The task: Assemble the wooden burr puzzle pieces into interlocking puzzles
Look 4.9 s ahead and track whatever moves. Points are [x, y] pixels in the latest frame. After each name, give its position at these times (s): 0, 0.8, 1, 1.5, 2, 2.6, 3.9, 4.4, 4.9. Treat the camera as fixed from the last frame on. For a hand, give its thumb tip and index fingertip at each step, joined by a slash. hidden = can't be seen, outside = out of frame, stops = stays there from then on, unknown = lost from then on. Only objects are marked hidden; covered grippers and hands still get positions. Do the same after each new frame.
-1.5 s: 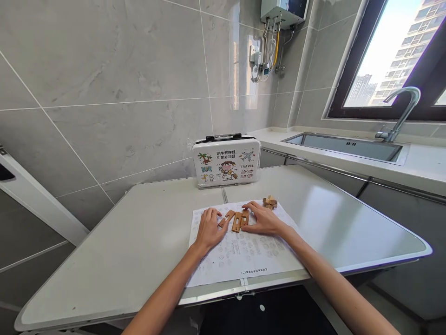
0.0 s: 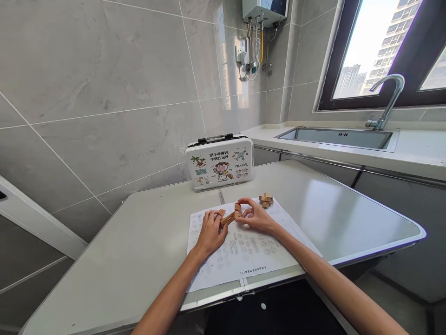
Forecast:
flat slotted wooden puzzle piece: [238, 211] [243, 209] [244, 212] [241, 222] stops
flat slotted wooden puzzle piece: [228, 220] [221, 206] [222, 207] [229, 212] stops
left hand: [226, 224]/[227, 222] [219, 211]/[221, 212] [220, 212]/[223, 212] [226, 216]/[229, 211] [229, 219]/[230, 213] [230, 221]/[230, 217] stops
right hand: [238, 220]/[237, 203] [243, 209]/[238, 205] [242, 210]/[240, 212] [238, 221]/[240, 228] [238, 221]/[240, 228] [239, 222]/[242, 228] [236, 219]/[241, 226] stops

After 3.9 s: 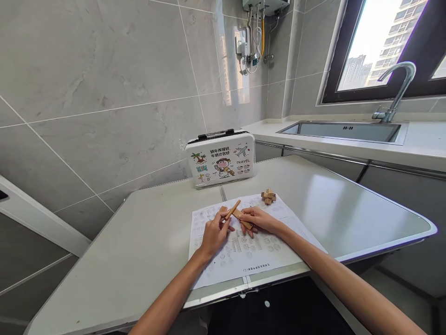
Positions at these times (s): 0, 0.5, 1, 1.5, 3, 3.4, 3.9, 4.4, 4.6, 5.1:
flat slotted wooden puzzle piece: [243, 220] [246, 222] [245, 222] [241, 218] [239, 217] [239, 216] [239, 216] [241, 210] stops
flat slotted wooden puzzle piece: [232, 210] [233, 211] [233, 211] [235, 212] [235, 211] [236, 211] [236, 211] [238, 206] stops
left hand: [231, 219]/[230, 216] [232, 219]/[231, 217] [233, 219]/[231, 217] [235, 221]/[233, 219] [232, 221]/[233, 217] [232, 222]/[233, 217] [233, 221]/[234, 217] [226, 219]/[220, 212] [225, 217]/[217, 218] [224, 217]/[218, 223]
right hand: [238, 216]/[243, 223] [238, 217]/[245, 225] [237, 215]/[243, 223] [237, 214]/[242, 224] [238, 213]/[239, 219] [238, 212]/[239, 220] [237, 212]/[240, 224] [240, 207]/[240, 214] stops

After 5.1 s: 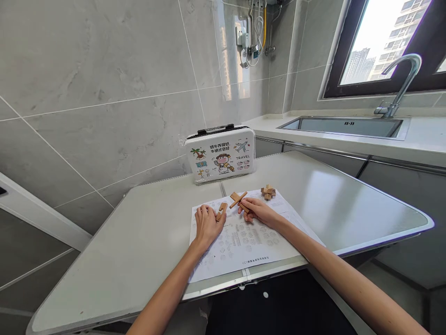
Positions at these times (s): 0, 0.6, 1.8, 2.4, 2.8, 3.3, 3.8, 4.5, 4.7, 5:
flat slotted wooden puzzle piece: [241, 204] [245, 199] [239, 211] [238, 214] [235, 211] [232, 205] [250, 192] stops
flat slotted wooden puzzle piece: [238, 200] [243, 195] [239, 207] [237, 210] [231, 207] [230, 206] [248, 190] [252, 192] stops
flat notched wooden puzzle piece: [222, 210] [227, 200] [232, 211] [238, 208] [233, 205] [232, 203] [248, 190] [252, 192] stops
left hand: [223, 213]/[217, 218] [224, 205]/[226, 213] [229, 209]/[231, 218] [233, 211]/[234, 220] [230, 210]/[233, 218] [232, 210]/[235, 208] [233, 212]/[232, 208] [233, 212]/[230, 224] stops
right hand: [241, 200]/[241, 208] [245, 196]/[244, 201] [241, 209]/[242, 218] [242, 218]/[242, 224] [243, 218]/[245, 225] [242, 210]/[242, 215] [248, 195]/[252, 198] [239, 205]/[246, 212] [239, 205]/[251, 212] [244, 199]/[253, 208]

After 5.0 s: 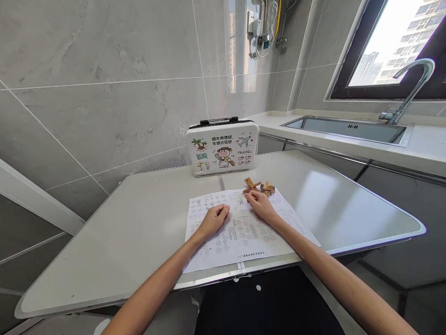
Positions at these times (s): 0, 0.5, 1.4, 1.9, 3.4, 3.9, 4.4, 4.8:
chunky light wooden burr puzzle: [268, 189] [266, 186] [264, 180] [237, 200] [232, 208] [234, 212] [231, 208] [229, 205]
left hand: [231, 206]/[225, 219] [231, 206]/[225, 219] [231, 207]/[226, 219] [231, 206]/[228, 212] [238, 220]/[234, 201] [241, 225]/[235, 203] [241, 219]/[234, 205] [231, 206]/[232, 213]

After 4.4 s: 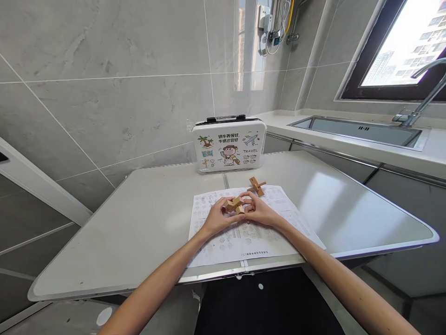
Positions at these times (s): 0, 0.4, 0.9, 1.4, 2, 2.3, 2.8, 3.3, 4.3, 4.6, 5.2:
chunky light wooden burr puzzle: [236, 206] [234, 203] [232, 203] [237, 212] [236, 209] [239, 209] [239, 209] [235, 210] [207, 200] [204, 200] [199, 201]
left hand: [245, 217]/[238, 203] [236, 203]/[236, 210] [223, 193]/[226, 205] [236, 203]/[232, 216] [226, 198]/[228, 209] [229, 203]/[226, 210] [236, 212]/[232, 201] [242, 222]/[236, 200] [212, 199]/[208, 192] [219, 201]/[216, 191] [227, 207]/[228, 198]
right hand: [240, 217]/[238, 200] [241, 211]/[235, 196] [238, 218]/[235, 201] [241, 203]/[239, 205] [245, 194]/[245, 200] [242, 197]/[245, 202] [242, 199]/[244, 204] [239, 205]/[238, 206] [241, 203]/[243, 206] [243, 197]/[246, 202] [254, 184]/[258, 189]

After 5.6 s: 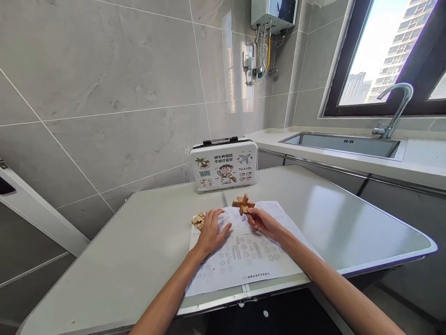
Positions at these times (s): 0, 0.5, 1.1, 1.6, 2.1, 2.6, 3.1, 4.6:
flat slotted wooden puzzle piece: [245, 207] [238, 233] [234, 228] stops
flat slotted wooden puzzle piece: [243, 205] [236, 234] [234, 228] stops
flat notched wooden puzzle piece: [243, 204] [236, 228] [234, 225] [234, 225] [233, 226] [233, 227] [230, 223] [231, 223]
left hand: [229, 224]/[227, 213] [245, 254]/[241, 219] [244, 248]/[235, 215] [244, 247]/[234, 216] [245, 249]/[233, 215] [246, 246]/[233, 217] [245, 242]/[233, 217] [243, 240]/[234, 217]
right hand: [247, 210]/[252, 217] [246, 231]/[254, 234] [242, 223]/[251, 231] [241, 224]/[250, 232] [241, 224]/[249, 231] [240, 223]/[248, 232] [241, 222]/[237, 222] [240, 226]/[240, 225]

